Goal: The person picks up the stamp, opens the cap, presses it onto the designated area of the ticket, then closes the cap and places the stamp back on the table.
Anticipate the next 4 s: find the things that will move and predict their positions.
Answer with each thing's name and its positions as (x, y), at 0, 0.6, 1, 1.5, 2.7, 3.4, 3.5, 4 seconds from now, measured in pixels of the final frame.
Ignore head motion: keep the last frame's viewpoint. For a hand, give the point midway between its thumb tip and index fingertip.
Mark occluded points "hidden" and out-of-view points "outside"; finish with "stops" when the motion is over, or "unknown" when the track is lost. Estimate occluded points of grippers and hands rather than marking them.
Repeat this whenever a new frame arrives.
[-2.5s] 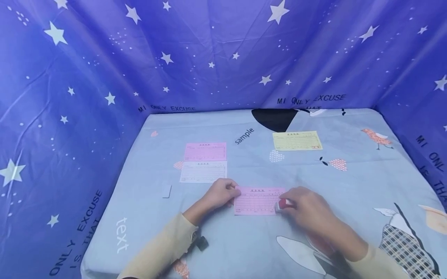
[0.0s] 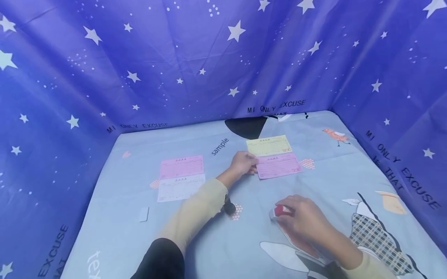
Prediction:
red stamp: (280, 212) (268, 210) (260, 209) stops
left hand: (260, 161) (218, 171) (182, 168) (163, 162) stops
right hand: (280, 214) (268, 212) (259, 211) stops

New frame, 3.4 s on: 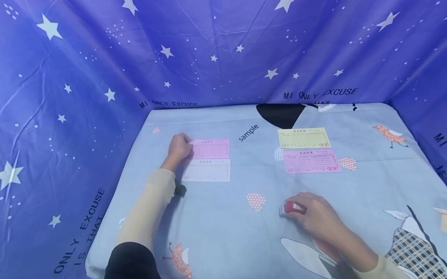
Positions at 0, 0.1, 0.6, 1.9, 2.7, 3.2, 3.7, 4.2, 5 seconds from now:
pink ticket: (210, 149) (209, 149) (208, 148) (209, 148) (219, 155) (230, 162) (238, 168) (250, 176) (258, 185)
left hand: (192, 144) (192, 145) (190, 142) (190, 139) (199, 145) (211, 152) (219, 158) (229, 166) (238, 174)

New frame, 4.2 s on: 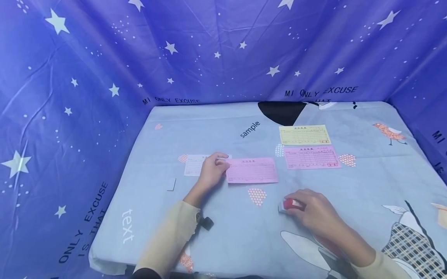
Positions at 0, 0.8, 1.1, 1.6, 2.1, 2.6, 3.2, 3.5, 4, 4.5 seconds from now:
red stamp: (289, 205) (290, 203) (287, 195) (281, 189) stops
pink ticket: (251, 170) (259, 180) (260, 182) (261, 183) stops
left hand: (231, 162) (240, 170) (241, 171) (241, 173) (241, 174) (241, 174) stops
right hand: (290, 206) (290, 205) (288, 198) (285, 195) (284, 198) stops

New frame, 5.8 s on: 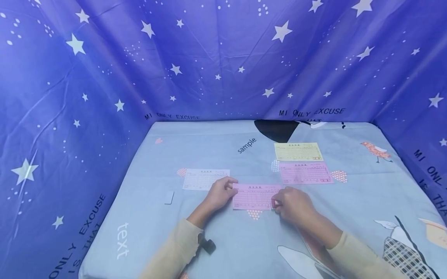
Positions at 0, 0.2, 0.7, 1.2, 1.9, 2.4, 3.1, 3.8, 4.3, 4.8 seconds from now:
red stamp: (275, 203) (275, 203) (275, 203) (275, 202) (289, 200) (305, 201) (313, 202) (313, 202) (310, 203) (309, 198)
pink ticket: (257, 197) (257, 197) (257, 197) (256, 197) (260, 197) (256, 179) (255, 152) stops
left hand: (241, 188) (241, 188) (240, 188) (240, 188) (242, 187) (237, 168) (237, 145) (237, 144) (233, 142) (195, 161)
right hand: (280, 210) (280, 210) (280, 210) (280, 209) (289, 206) (306, 205) (314, 204) (313, 204) (310, 204) (308, 203)

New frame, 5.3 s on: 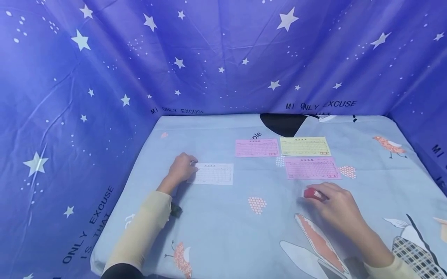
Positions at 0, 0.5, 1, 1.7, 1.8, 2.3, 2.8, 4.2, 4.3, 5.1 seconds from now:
red stamp: (310, 193) (309, 194) (307, 194) (302, 194) (300, 194) (295, 196) (288, 199) (278, 201) stops
white ticket: (211, 174) (212, 172) (213, 174) (226, 176) (232, 177) (254, 190) (255, 195) (250, 193) stops
left hand: (199, 166) (196, 165) (198, 166) (215, 169) (220, 169) (240, 180) (244, 184) stops
right hand: (311, 198) (310, 198) (309, 198) (305, 199) (303, 199) (297, 200) (289, 202) (281, 207) stops

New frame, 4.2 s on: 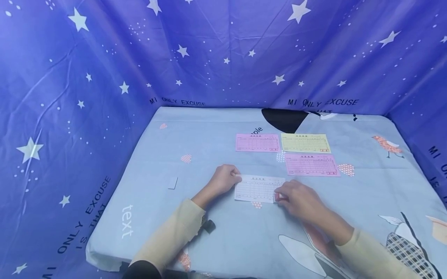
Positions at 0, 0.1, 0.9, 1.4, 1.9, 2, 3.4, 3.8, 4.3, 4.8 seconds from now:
red stamp: (279, 197) (279, 197) (277, 197) (278, 196) (278, 197) (278, 197) (278, 197) (278, 198) (279, 195) (292, 189)
right hand: (282, 203) (281, 203) (280, 202) (281, 201) (282, 202) (282, 203) (283, 202) (283, 204) (284, 200) (295, 192)

